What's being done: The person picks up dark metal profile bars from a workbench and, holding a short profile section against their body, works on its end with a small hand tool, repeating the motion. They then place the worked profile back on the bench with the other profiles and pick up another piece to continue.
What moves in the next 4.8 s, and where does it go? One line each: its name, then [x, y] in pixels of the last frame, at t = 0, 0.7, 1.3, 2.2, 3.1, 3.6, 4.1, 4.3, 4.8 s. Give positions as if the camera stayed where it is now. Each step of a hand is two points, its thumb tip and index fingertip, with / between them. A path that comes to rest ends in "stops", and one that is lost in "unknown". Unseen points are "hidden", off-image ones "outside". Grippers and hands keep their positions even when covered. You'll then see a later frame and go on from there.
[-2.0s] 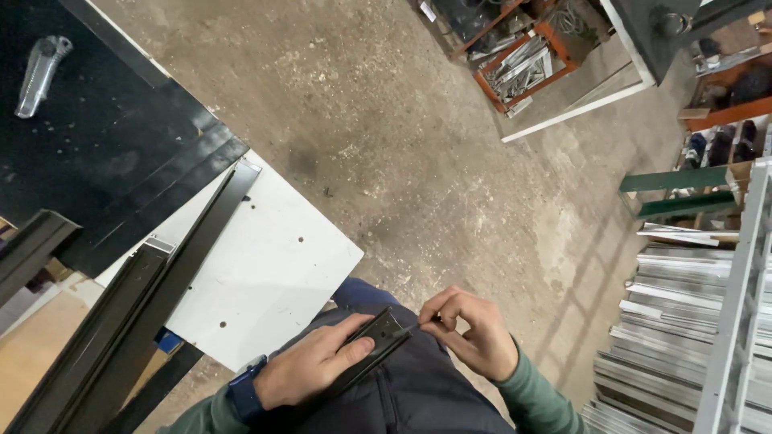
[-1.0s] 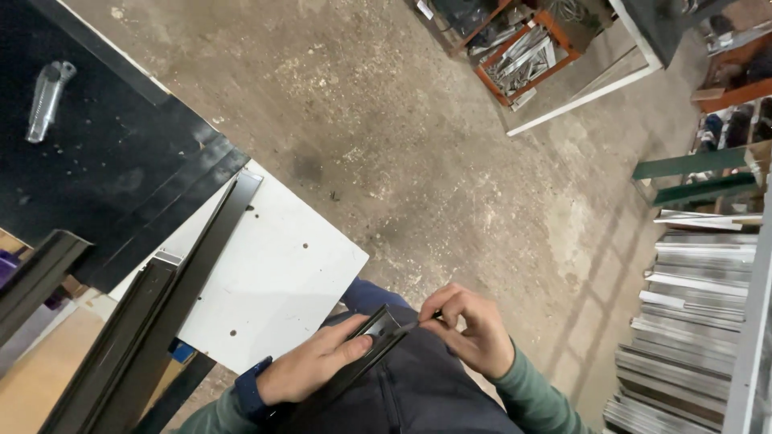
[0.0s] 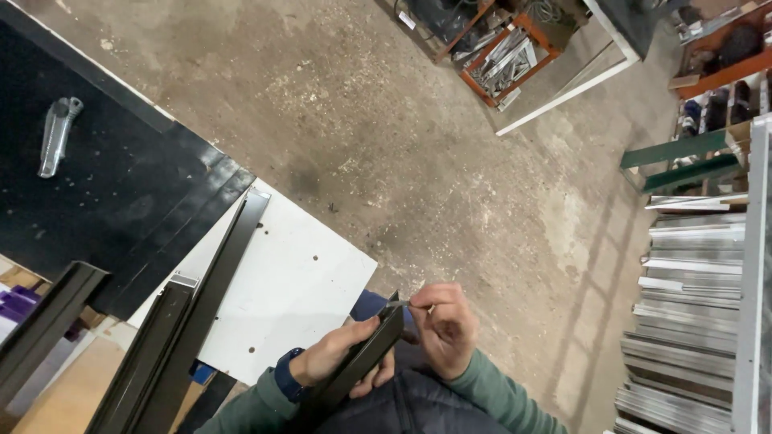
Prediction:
dark metal profile bar: [352, 369] [347, 373] [326, 394] [373, 369] [342, 313] outside outside outside outside
small thin metal hand tool: [405, 303] [408, 305] [410, 306] [423, 326] [384, 265] [344, 248] [339, 226] hidden hidden
left hand: [372, 315]/[390, 367] [368, 315]/[405, 339] [357, 345]/[378, 331] [400, 391]/[389, 344] [359, 325]/[338, 310] [339, 294]/[316, 288] [256, 404]/[231, 399] outside outside
right hand: [414, 310]/[435, 322] [404, 336]/[413, 284] [397, 332]/[385, 306] [442, 329]/[428, 324] [376, 283]/[361, 256] [332, 265]/[330, 253] [328, 239]/[332, 222] [325, 229]/[329, 202] [242, 243]/[209, 220]

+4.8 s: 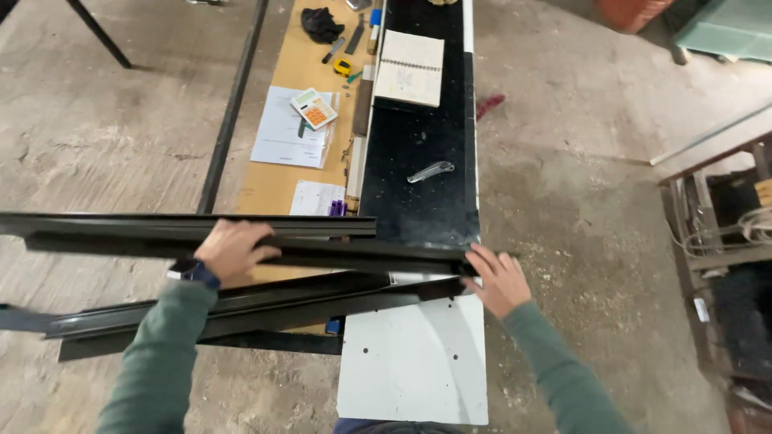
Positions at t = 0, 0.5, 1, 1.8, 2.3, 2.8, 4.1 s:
dark metal profile bar: [253, 250] [263, 140] [447, 200] stops
dark metal profile bar: [265, 321] [287, 286] [273, 303] [247, 378] [427, 401] outside outside
small thin metal hand tool: hidden hidden hidden [518, 408] outside outside outside
left hand: [278, 250]/[271, 234] [296, 168]/[296, 158] [301, 186]/[299, 175] [371, 411]/[368, 364] [448, 416]/[465, 387] outside/[535, 433] outside/[528, 428]
right hand: [465, 283]/[471, 254] [445, 283]/[449, 249] [453, 314]/[448, 290] [518, 424]/[519, 402] outside outside outside

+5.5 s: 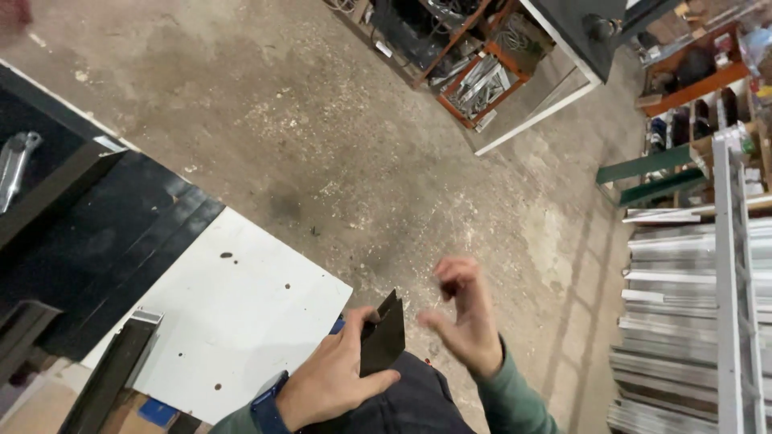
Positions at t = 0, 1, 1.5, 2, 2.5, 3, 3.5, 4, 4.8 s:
dark metal profile bar: [379, 344] [367, 375] [369, 375] [369, 374] [368, 373] [371, 373] [369, 371] [371, 374] [367, 377]
small thin metal hand tool: hidden [415, 350] [411, 347] [410, 348] [415, 339] [412, 349] [414, 342] [418, 339] [401, 336]
left hand: [395, 375]/[372, 312] [385, 396]/[378, 361] [384, 394]/[379, 358] [384, 392]/[378, 357] [386, 395]/[379, 357] [386, 393]/[379, 355] [385, 392]/[377, 355] [383, 390]/[376, 356] [386, 396]/[375, 364]
right hand: [417, 313]/[439, 281] [427, 343]/[422, 339] [426, 340]/[423, 334] [424, 342]/[424, 335] [427, 344]/[436, 337] [424, 342]/[447, 330] [423, 343]/[441, 333] [422, 336]/[436, 327] [416, 332]/[448, 323]

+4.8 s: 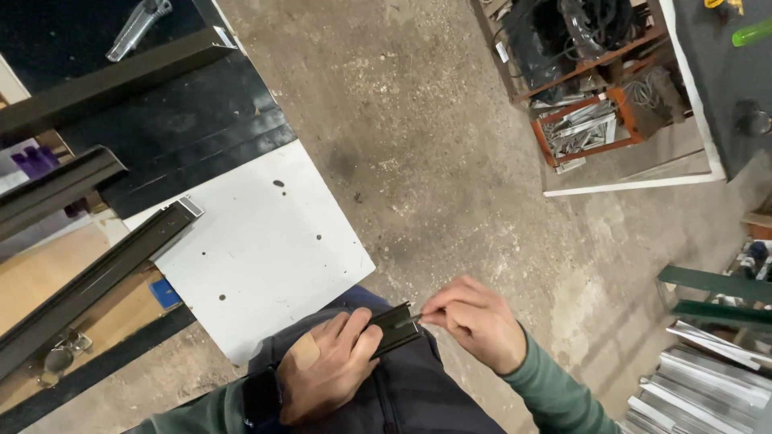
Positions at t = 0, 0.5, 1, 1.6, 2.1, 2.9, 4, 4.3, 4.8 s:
dark metal profile bar: [364, 342] [314, 367] [193, 430] outside outside stops
small thin metal hand tool: [414, 318] [418, 312] [416, 326] [408, 326] [395, 331] [415, 349] [403, 351] [400, 355] [403, 320]
left hand: [374, 369]/[377, 333] [376, 375]/[378, 340] [347, 377]/[357, 345] [342, 386]/[353, 353] [338, 390]/[351, 356] [342, 411]/[357, 387] [343, 408]/[357, 385] stops
right hand: [429, 321]/[465, 326] [432, 317]/[468, 319] [421, 315]/[442, 317] [413, 325]/[441, 340] [407, 327]/[440, 343] [419, 353]/[443, 348] [415, 340]/[449, 329] [410, 342]/[447, 328] [419, 320]/[432, 308]

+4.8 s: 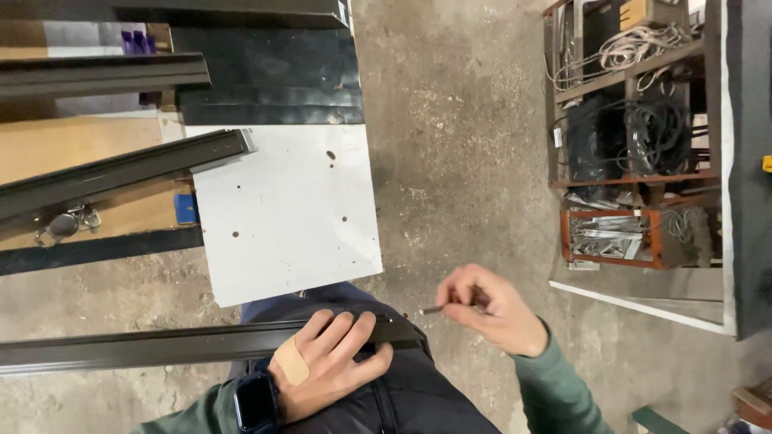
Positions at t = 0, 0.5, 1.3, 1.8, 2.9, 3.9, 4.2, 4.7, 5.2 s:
dark metal profile bar: [205, 345] [208, 356] [200, 367] [188, 353] [187, 344] [181, 352] [175, 359] [160, 377] [166, 389]
small thin metal hand tool: [434, 310] [427, 309] [417, 309] [411, 320] [390, 307] [390, 306] [415, 299] [406, 304] [398, 309]
left hand: [360, 366]/[387, 345] [367, 364]/[388, 351] [378, 349]/[394, 355] [381, 355]/[389, 352] [373, 351]/[386, 343] [371, 347]/[383, 338] [373, 351]/[386, 344] [374, 360]/[387, 352] [378, 367]/[391, 363]
right hand: [450, 315]/[466, 308] [454, 380]/[428, 348] [441, 312]/[421, 305] [430, 321]/[417, 317] [413, 312]/[405, 308] [407, 307]/[399, 301] [428, 299]/[422, 295] [456, 296]/[444, 287] [409, 312]/[403, 309]

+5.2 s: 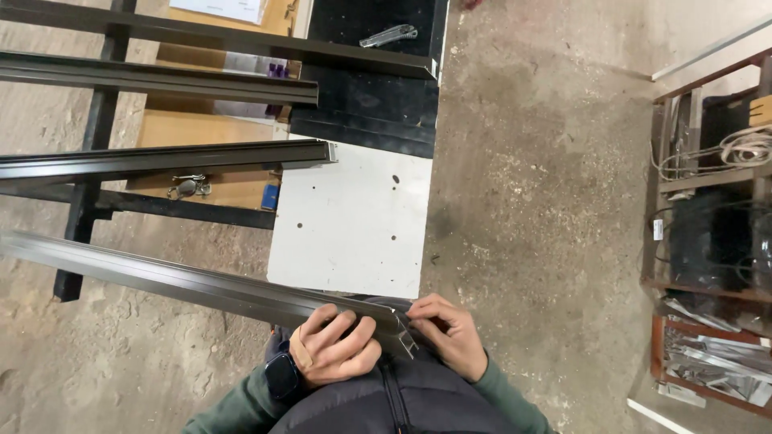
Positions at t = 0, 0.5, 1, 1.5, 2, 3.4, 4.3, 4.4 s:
dark metal profile bar: [193, 287] [198, 289] [195, 289] [176, 326] [174, 314] [217, 241] [170, 258] [177, 261]
small thin metal hand tool: [405, 316] [398, 311] [438, 306] hidden hidden hidden [401, 297] [409, 302]
left hand: [365, 349]/[375, 340] [365, 348]/[376, 341] [363, 352]/[375, 343] [364, 361]/[368, 353] [360, 341]/[355, 331] [254, 358]/[248, 276] [246, 287]/[247, 243] [238, 281]/[237, 247]
right hand: [415, 322]/[410, 318] [413, 321]/[409, 319] [436, 322]/[425, 306] [412, 327]/[395, 332] [412, 282]/[406, 277] [355, 235]/[341, 208] [403, 286]/[400, 262] [411, 288]/[407, 266]

